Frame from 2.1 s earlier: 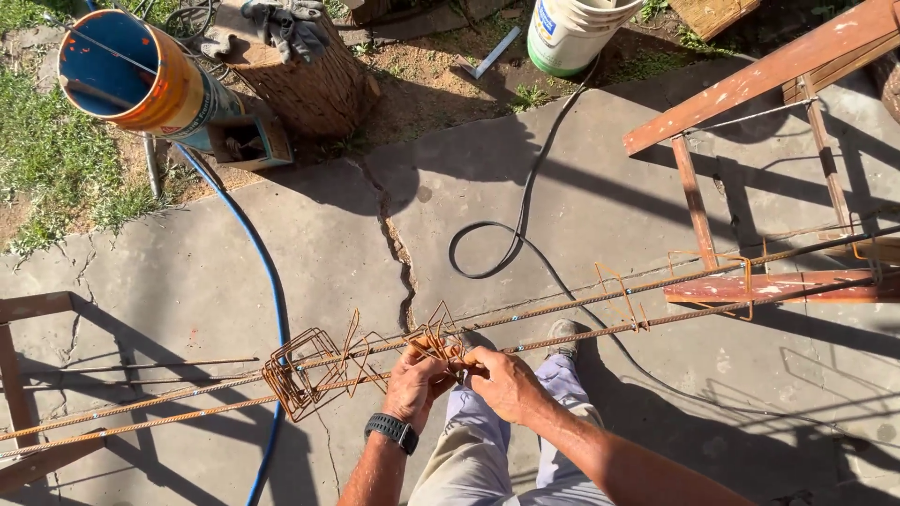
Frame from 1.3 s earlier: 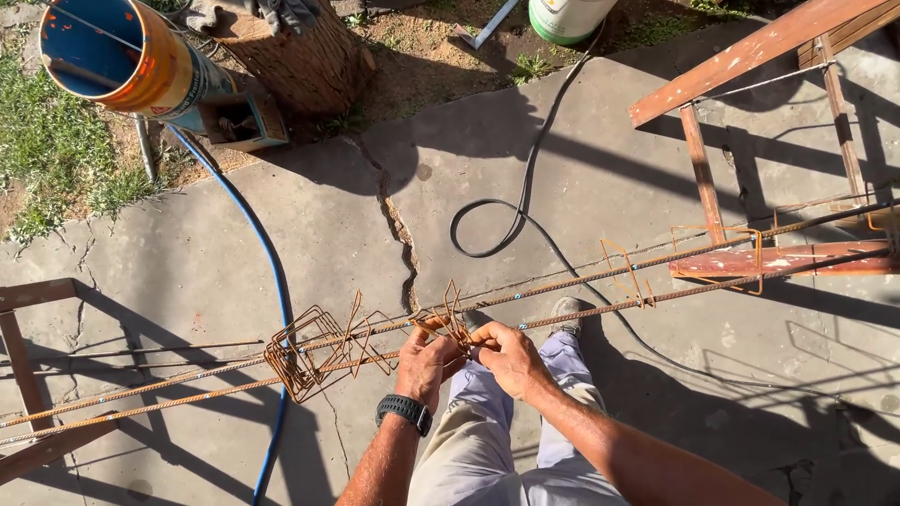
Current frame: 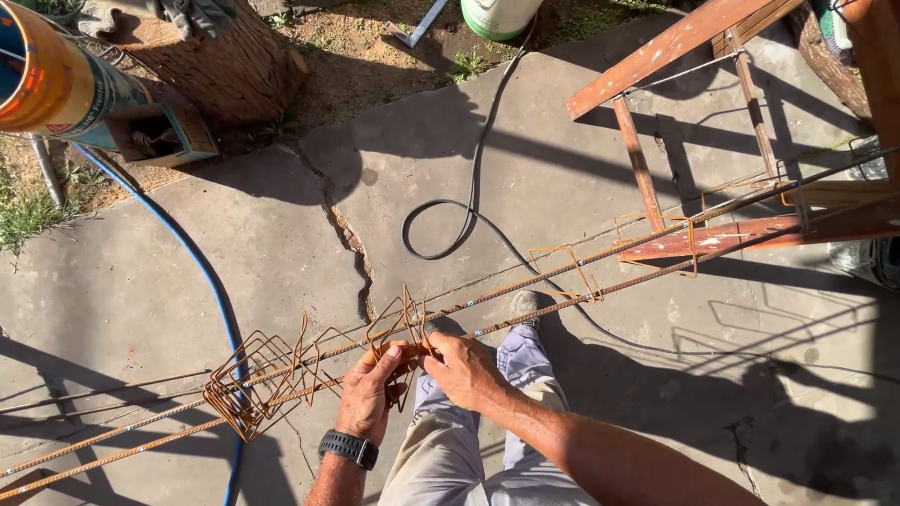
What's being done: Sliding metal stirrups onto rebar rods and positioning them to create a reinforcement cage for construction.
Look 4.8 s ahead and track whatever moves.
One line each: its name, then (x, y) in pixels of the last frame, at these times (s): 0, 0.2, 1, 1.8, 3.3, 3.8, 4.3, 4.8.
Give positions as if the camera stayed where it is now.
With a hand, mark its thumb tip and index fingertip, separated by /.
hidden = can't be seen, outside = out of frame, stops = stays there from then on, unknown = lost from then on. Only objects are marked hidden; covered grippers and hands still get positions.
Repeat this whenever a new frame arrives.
bunch of rusty wire stirrups: (267, 379) (263, 381) (255, 385) (244, 387) (193, 401) (216, 391) (208, 390) (106, 421)
rusty square wire stirrup: hidden (426, 315) (464, 301) (465, 309) stops
rusty square wire stirrup: hidden hidden hidden (393, 330) (356, 328) (358, 331) (364, 338) (364, 338)
rusty square wire stirrup: hidden hidden hidden hidden hidden hidden (281, 366) (212, 396)
left hand: (396, 347)/(405, 346) (370, 339)/(386, 347) (366, 363)/(366, 351) (372, 379)/(377, 367) (273, 409)/(270, 395) (229, 398)/(217, 401) (240, 407)/(232, 410) (153, 449)/(136, 442)
right hand: (425, 358)/(440, 359) (437, 342)/(447, 351) (460, 351)/(460, 341) (400, 369)/(401, 367) (330, 394)/(335, 389) (301, 383)/(315, 376) (237, 417)/(248, 408) (149, 462)/(160, 445)

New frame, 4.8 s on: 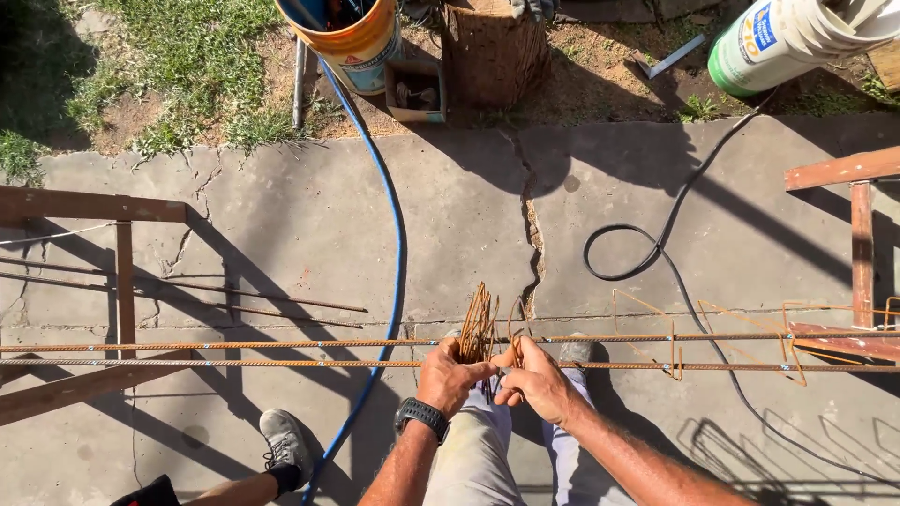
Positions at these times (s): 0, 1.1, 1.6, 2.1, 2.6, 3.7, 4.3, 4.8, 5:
bunch of rusty wire stirrups: (478, 326) (393, 340) (358, 342) (338, 348) (349, 347) (308, 331) (295, 331) (252, 326) (246, 331)
rusty square wire stirrup: (515, 337) (551, 350) (520, 329) stops
rusty square wire stirrup: hidden hidden hidden hidden (392, 349) (450, 333) stops
rusty square wire stirrup: hidden hidden hidden hidden hidden hidden (346, 348) (366, 337) (361, 337)
left hand: (493, 366)/(475, 355) (409, 365)/(394, 354) (358, 363)/(347, 356) (338, 365)/(328, 357) (338, 373)/(331, 367) (299, 350)/(303, 345) (275, 360)/(276, 354) (205, 353)/(192, 354) (171, 360)/(164, 362)
right hand: (505, 377)/(507, 365) (553, 357)/(562, 348) (457, 380)/(462, 367) (338, 393)/(356, 381) (336, 375)/(349, 383) (355, 389)/(357, 379) (301, 372)/(309, 369) (322, 368)/(328, 370) (317, 367)/(323, 376)

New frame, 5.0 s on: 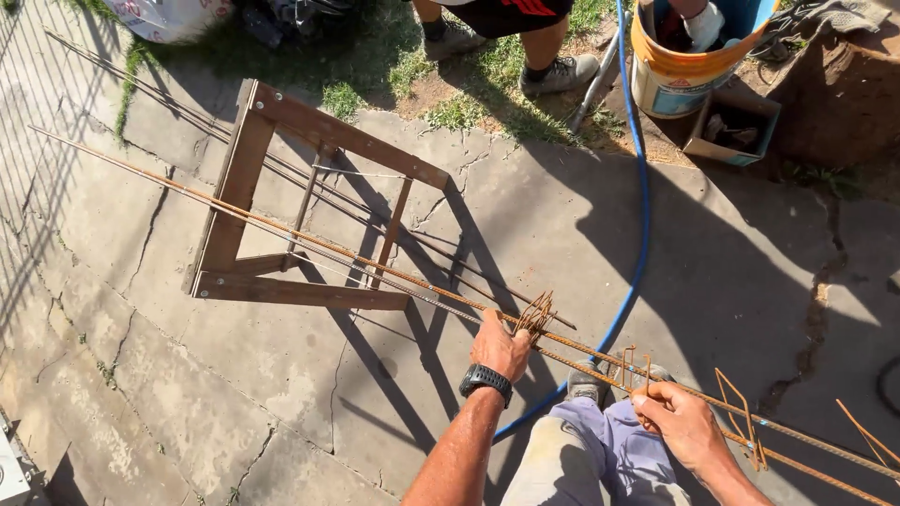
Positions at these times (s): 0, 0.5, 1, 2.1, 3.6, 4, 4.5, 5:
rusty orange rebar rod: (457, 298) (373, 250) (331, 231) (545, 310) (516, 303) stops
rusty and grey rebar rod: (457, 312) (348, 250) (305, 227) (497, 308) (529, 335) stops
rusty square wire stirrup: hidden hidden hidden hidden (577, 297) (575, 303) (569, 308) (556, 307)
left hand: (516, 331)/(503, 329) (359, 255)/(367, 246) (334, 225)/(334, 237) (365, 201)/(344, 217) (547, 329)/(542, 325) (542, 324)/(541, 316) (534, 326)/(536, 319) (527, 323)/(529, 320)
right hand: (638, 398)/(636, 407) (639, 385)/(635, 386) unknown

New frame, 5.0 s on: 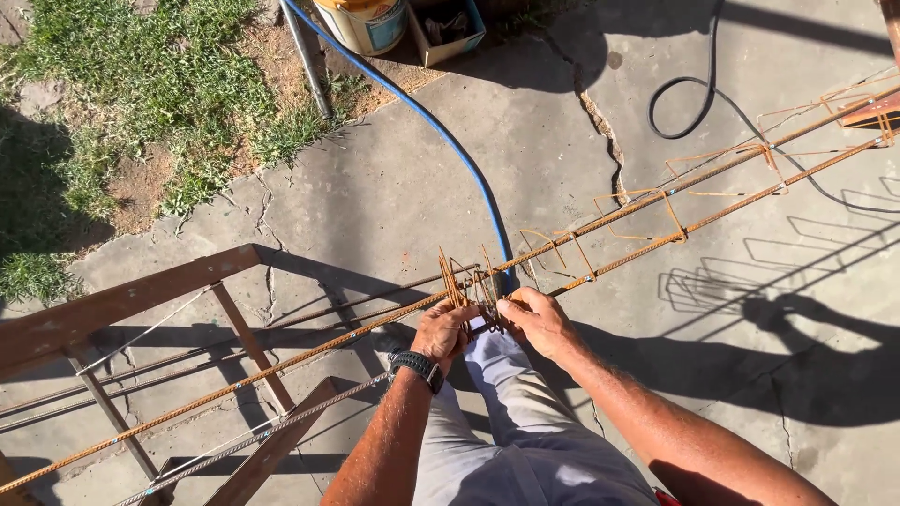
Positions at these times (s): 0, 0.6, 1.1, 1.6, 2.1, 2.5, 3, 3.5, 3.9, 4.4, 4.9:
bunch of rusty wire stirrups: (461, 288) (459, 286) (459, 285) (458, 292) (446, 296) (398, 325) (350, 357) (317, 381) stops
rusty orange rebar rod: (429, 299) (429, 299) (429, 299) (429, 299) (429, 299) (429, 299) (429, 299) (390, 321) (399, 320) (382, 322) (305, 363)
rusty square wire stirrup: (491, 281) (493, 286) (494, 287) (527, 272) (527, 271) (488, 295) (480, 307) (471, 296) stops
left hand: (476, 315)/(473, 310) (486, 311)/(480, 310) (491, 313)/(484, 311) (489, 314)/(479, 306) (468, 313)/(455, 315) (392, 345)/(394, 351) (335, 378)/(332, 388) (300, 403)/(295, 419) (299, 404)/(297, 418) (294, 397)/(291, 409) (293, 394)/(291, 409)
right hand: (502, 303)/(506, 308) (508, 307)/(508, 310) (494, 307)/(499, 319) (526, 281)/(531, 300) (528, 299)/(536, 313) (498, 319)/(504, 330) (483, 334)/(490, 329) (402, 334)/(396, 319) (392, 325)/(400, 326) (390, 316)/(400, 318) (331, 379)/(344, 368)

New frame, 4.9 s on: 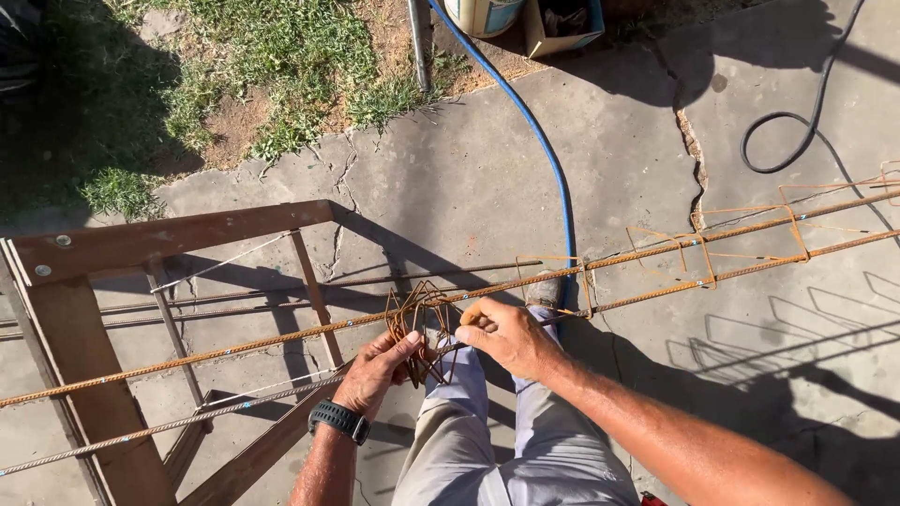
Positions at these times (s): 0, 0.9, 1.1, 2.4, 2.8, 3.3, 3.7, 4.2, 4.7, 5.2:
bunch of rusty wire stirrups: (422, 330) (419, 329) (418, 331) (413, 334) (415, 329) (414, 335) (400, 341) (406, 339) (399, 336) (393, 335)
rusty square wire stirrup: hidden (444, 329) (444, 328) (448, 328) (451, 330) (450, 331) (468, 309) (484, 314) (467, 306) (469, 300)
left hand: (419, 339)/(412, 353) (433, 352)/(426, 335) (431, 351)/(427, 335) (427, 347)/(423, 339) (426, 345)/(425, 342) (430, 348)/(422, 349) (401, 353)/(393, 353) (410, 358)/(403, 351) (409, 362)/(403, 353) (404, 364)/(401, 353)
right hand: (461, 331)/(467, 324) (442, 363)/(442, 358) (443, 342)/(444, 348) (440, 346)/(446, 325) (437, 350)/(444, 344) (443, 353)/(449, 349) (495, 353)/(492, 342) (483, 339)/(485, 326) (468, 332)/(473, 319) (475, 335)/(483, 325)

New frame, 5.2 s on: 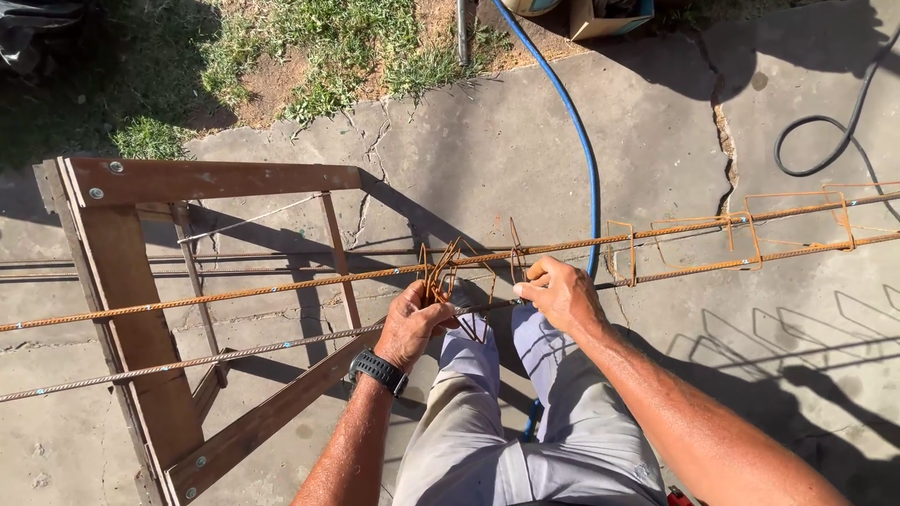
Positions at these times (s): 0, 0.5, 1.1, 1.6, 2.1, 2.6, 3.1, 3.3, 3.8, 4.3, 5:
bunch of rusty wire stirrups: (443, 284) (444, 281) (445, 285) (411, 300) (396, 306) (412, 291) (416, 297) (416, 294) (418, 286) (395, 285) (378, 286)
rusty square wire stirrup: (516, 259) (508, 271) (508, 271) (508, 271) (508, 271) (508, 271) (508, 271) (508, 271) (508, 271) (504, 271) (498, 271)
rusty square wire stirrup: hidden hidden hidden hidden (438, 305) (443, 293) (475, 284) (468, 287) (470, 288) (439, 301) (439, 301)
left hand: (453, 312)/(448, 303) (465, 306)/(462, 299) (456, 300)/(447, 294) (427, 308)/(411, 305) (412, 312)/(399, 298) (444, 301)/(418, 298) (437, 300)/(407, 301) (439, 296)/(410, 297) (436, 286)/(421, 283) (388, 281)/(393, 295) (383, 265)/(379, 284)
right hand: (522, 292)/(529, 285) (475, 322)/(469, 311) (482, 313)/(473, 307) (434, 323)/(429, 306) (448, 314)/(447, 295) (448, 306)/(454, 296) (494, 281)/(491, 274) (493, 292)/(490, 283) (490, 293)/(490, 285) (486, 296)/(489, 289) (476, 303)/(477, 296)

